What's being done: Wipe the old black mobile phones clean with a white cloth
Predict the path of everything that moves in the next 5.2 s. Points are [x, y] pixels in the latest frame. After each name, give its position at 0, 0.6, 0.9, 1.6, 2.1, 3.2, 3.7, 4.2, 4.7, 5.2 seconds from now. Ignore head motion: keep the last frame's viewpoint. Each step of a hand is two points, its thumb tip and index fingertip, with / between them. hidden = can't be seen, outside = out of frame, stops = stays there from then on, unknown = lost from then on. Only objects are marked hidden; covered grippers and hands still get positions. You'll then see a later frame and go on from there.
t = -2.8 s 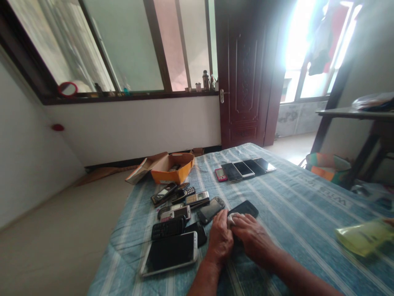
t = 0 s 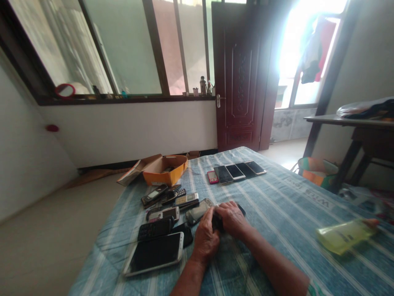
white cloth: hidden hidden [229, 204] [236, 212] [228, 217] [222, 222] [234, 212] [236, 207] [220, 214] [229, 206]
right hand: [221, 215]/[217, 216] [225, 215]/[217, 215] [235, 208]/[227, 207] [244, 218]/[238, 219] [230, 228]/[225, 227] [227, 230]/[223, 235] [236, 218]/[234, 223] [239, 215]/[235, 215] [220, 227]/[216, 229] [232, 215]/[227, 216]

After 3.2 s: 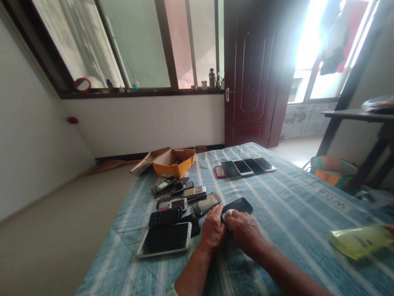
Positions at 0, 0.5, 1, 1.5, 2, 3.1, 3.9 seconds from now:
white cloth: [228, 215] [241, 206] [243, 201] [227, 207] [235, 200] [225, 209] [227, 207]
right hand: [233, 223]/[228, 227] [243, 212]/[239, 216] [245, 209]/[240, 209] [226, 219]/[222, 221] [238, 209]/[232, 210] [229, 222]/[222, 224] [231, 215]/[226, 215]

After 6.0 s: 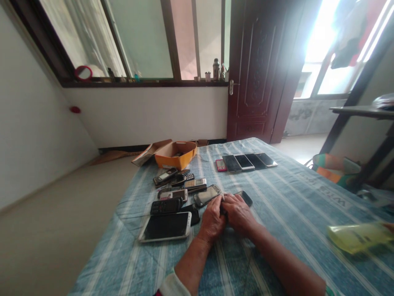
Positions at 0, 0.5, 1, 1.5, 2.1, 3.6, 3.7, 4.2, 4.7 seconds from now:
white cloth: [223, 198] [246, 192] [245, 192] [228, 193] [237, 191] [246, 192] [250, 190] [241, 193] [234, 202]
black smartphone: [238, 201] [235, 203] [235, 203] [229, 204] [233, 205] [240, 202] [242, 202] [238, 204] [243, 200]
left hand: [220, 214]/[224, 196] [222, 213]/[223, 196] [230, 214]/[224, 200] [227, 214]/[223, 193] [230, 215]/[224, 194] [237, 213]/[230, 202] [237, 213]/[230, 203] stops
right hand: [225, 209]/[218, 210] [252, 198]/[243, 197] [251, 198]/[242, 196] [233, 200]/[226, 201] [242, 194]/[235, 194] [250, 197]/[242, 194] [254, 196]/[246, 192] [247, 202]/[240, 203] [242, 213]/[234, 218]

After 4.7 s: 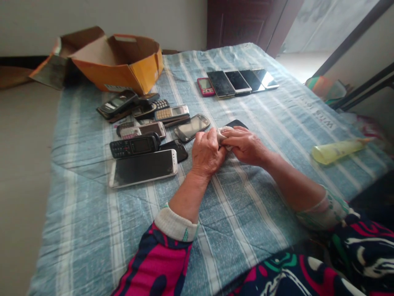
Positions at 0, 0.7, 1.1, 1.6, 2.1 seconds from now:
white cloth: [222, 135] [226, 128] [236, 120] [224, 127] [222, 125]
black smartphone: [231, 132] [224, 134] [227, 128] [218, 132] [218, 132]
left hand: [222, 145]/[219, 137] [227, 137]/[218, 141] [226, 140]/[217, 142] [224, 138]/[215, 143] [221, 137]/[214, 142]
right hand: [232, 145]/[221, 151] [239, 141]/[228, 146] [246, 130]/[236, 134] [234, 136]/[224, 140] [231, 136]/[220, 141]

